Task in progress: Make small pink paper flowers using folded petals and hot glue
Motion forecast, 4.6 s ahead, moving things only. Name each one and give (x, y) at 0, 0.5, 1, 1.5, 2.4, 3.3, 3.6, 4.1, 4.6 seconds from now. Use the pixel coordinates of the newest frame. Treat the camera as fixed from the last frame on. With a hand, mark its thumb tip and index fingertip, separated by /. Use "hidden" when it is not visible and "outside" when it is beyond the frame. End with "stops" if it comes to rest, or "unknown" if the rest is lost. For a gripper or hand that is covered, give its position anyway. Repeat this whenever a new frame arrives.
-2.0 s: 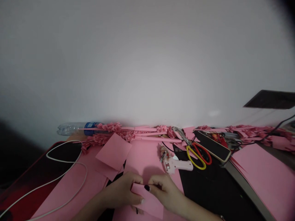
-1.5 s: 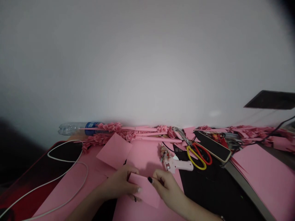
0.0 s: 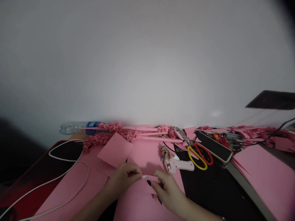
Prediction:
small creased pink paper square: (144, 184) (145, 178) (147, 174) (148, 174) (148, 169) (143, 173) (144, 175) stops
left hand: (144, 175)/(140, 181) (140, 164)/(128, 172) (133, 156)/(129, 164) (144, 186)/(148, 160) (140, 183)/(149, 155) unknown
right hand: (147, 181)/(156, 188) (152, 171)/(156, 179) (156, 168)/(154, 174) (156, 167)/(154, 174) (154, 170)/(153, 166) (152, 172)/(153, 177) (153, 171)/(152, 175) (160, 173)/(155, 175) (151, 173)/(149, 166)

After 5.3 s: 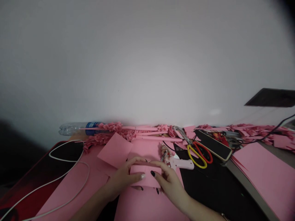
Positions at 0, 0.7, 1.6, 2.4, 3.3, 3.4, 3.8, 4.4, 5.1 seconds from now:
small creased pink paper square: (146, 176) (149, 169) (147, 167) (145, 167) (145, 167) (145, 167) (144, 172) stops
left hand: (147, 173)/(146, 163) (142, 165)/(133, 170) unknown
right hand: (151, 172)/(147, 164) (157, 165)/(156, 161) (158, 164)/(158, 159) (155, 165)/(161, 176) (154, 167)/(160, 160) (153, 168)/(157, 161) (151, 173)/(152, 165) (155, 167)/(151, 161) (154, 167)/(149, 162)

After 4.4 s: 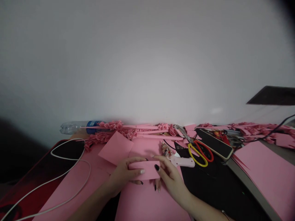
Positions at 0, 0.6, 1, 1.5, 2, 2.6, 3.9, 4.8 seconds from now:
small creased pink paper square: (146, 170) (145, 170) (145, 169) (145, 169) (145, 168) (145, 170) (150, 197) (144, 178)
left hand: (146, 171)/(146, 162) (146, 169)/(145, 161) (144, 168)/(144, 160) (145, 169)/(144, 160) (144, 169)/(144, 161) (144, 170)/(145, 159) (142, 195)/(151, 166) (141, 179)/(144, 157)
right hand: (155, 165)/(152, 159) (155, 165)/(150, 160) (155, 164)/(149, 159) (155, 165)/(149, 159) (155, 166)/(149, 158) (152, 169)/(152, 159) (149, 185)/(157, 192) (155, 165)/(163, 182)

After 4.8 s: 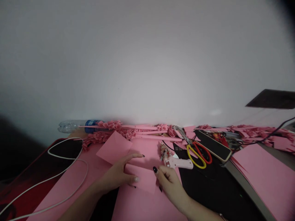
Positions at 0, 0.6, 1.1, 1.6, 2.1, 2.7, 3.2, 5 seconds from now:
small creased pink paper square: (142, 179) (144, 178) (142, 180) (143, 175) (145, 172) (146, 167) (144, 173) (143, 169)
left hand: (139, 180)/(143, 157) (140, 172)/(142, 172) (141, 170)/(136, 176) (138, 161)/(126, 168) (135, 160)/(133, 157) (144, 181)/(147, 156) (145, 173)/(152, 161) (137, 162)/(136, 167)
right hand: (154, 166)/(161, 183) (149, 175)/(156, 186) (148, 177)/(156, 189) (153, 169)/(158, 181) (154, 166)/(157, 178) (154, 169)/(152, 168) (152, 168)/(150, 168) (157, 163)/(155, 167)

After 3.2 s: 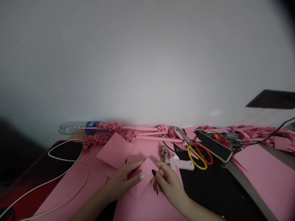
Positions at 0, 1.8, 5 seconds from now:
left hand: (146, 175)/(152, 162) (138, 164)/(136, 169) (139, 167)/(142, 164)
right hand: (152, 169)/(151, 170) (158, 164)/(156, 168) (155, 168)/(151, 170)

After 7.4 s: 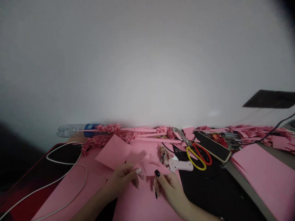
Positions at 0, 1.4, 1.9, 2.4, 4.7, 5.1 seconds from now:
small creased pink paper square: (147, 167) (150, 155) (151, 163) (152, 164) (151, 163) (152, 166)
left hand: (143, 168)/(143, 180) (143, 159)/(139, 162) unknown
right hand: (155, 170)/(154, 190) (159, 160)/(157, 180) (156, 165)/(159, 181) (157, 166)/(152, 176) (155, 173)/(145, 178) (154, 175)/(143, 174)

